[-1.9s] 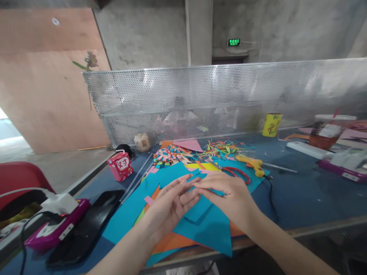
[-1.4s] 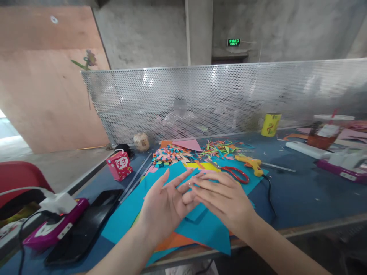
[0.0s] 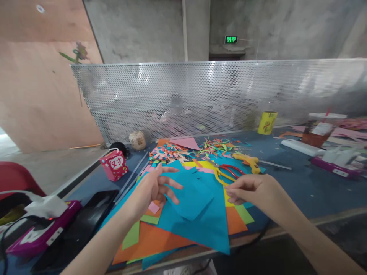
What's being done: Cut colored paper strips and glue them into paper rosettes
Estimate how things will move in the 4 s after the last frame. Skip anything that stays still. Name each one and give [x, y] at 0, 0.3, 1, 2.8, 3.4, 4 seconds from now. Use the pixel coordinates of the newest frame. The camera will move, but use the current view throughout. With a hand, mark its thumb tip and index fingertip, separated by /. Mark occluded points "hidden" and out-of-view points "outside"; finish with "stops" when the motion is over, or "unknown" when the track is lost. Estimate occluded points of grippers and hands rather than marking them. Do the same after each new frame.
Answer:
scissors with yellow and red handles: [222, 170] [222, 170] [222, 170] [222, 170] [223, 171] [231, 151]
small blue paper sheet: [188, 192] [188, 192] [188, 192] [178, 187] [170, 179] [163, 166]
left hand: [167, 164]/[179, 172] [174, 163]/[176, 169] [164, 165]/[162, 168] [161, 175]/[153, 171] [160, 165]/[158, 163] [149, 156]/[145, 158]
right hand: [225, 191]/[229, 196] [242, 192]/[264, 206] [311, 212]/[309, 212] [260, 212]/[266, 228] [227, 176]/[230, 174] [218, 156]/[222, 162]

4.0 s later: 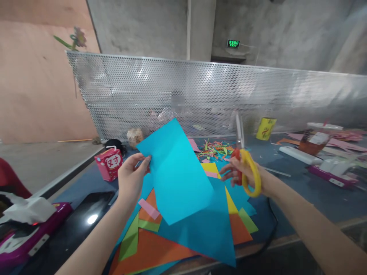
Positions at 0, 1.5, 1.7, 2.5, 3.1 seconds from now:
scissors with yellow and red handles: [242, 157] [230, 187] hidden hidden [223, 191]
small blue paper sheet: [177, 172] [157, 153] [150, 143] stops
left hand: [153, 157]/[147, 158] [155, 156]/[144, 144] [152, 155]/[140, 142] stops
right hand: [227, 161]/[228, 167] [218, 186]/[229, 190] unknown

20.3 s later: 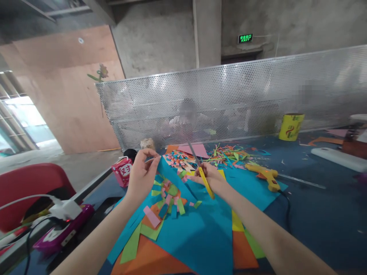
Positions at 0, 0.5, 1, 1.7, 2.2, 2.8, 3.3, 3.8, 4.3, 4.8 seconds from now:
scissors with yellow and red handles: [201, 170] [207, 165] [203, 172] [203, 169] [202, 170] stops
blue paper strip: [173, 176] [165, 162] [186, 193] [190, 176] [191, 174] [190, 179] [187, 181] [185, 182] stops
multicolored paper rosette: [170, 196] [180, 193] stops
left hand: [159, 157]/[156, 156] [143, 148]/[139, 149] [193, 256]/[190, 255] [191, 195]/[194, 182] [190, 195]/[195, 176] [187, 190]/[188, 172] [183, 188]/[181, 168] [181, 185]/[180, 167] [177, 195]/[185, 182] [183, 193]/[187, 184]
right hand: [189, 179]/[198, 171] [195, 166]/[204, 162] [186, 181]/[193, 178] [189, 179]/[195, 174] [191, 181]/[195, 174] [189, 180]/[194, 174] unknown

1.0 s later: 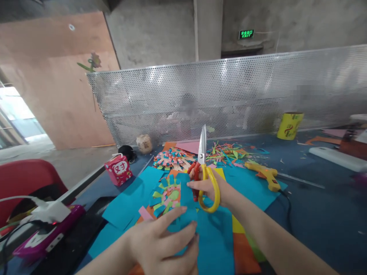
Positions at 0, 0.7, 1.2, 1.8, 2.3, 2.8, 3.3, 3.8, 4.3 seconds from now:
blue paper strip: [185, 195] [189, 176] [190, 174] [189, 179] [186, 182] [184, 182] [185, 181] [184, 184] [185, 185]
left hand: [192, 265]/[189, 263] [191, 196]/[194, 183] [189, 196]/[195, 177] [185, 191]/[188, 172] [181, 189]/[180, 168] [180, 186]/[179, 166] [175, 196]/[184, 184] [182, 195]/[186, 185] [186, 196]/[180, 171]

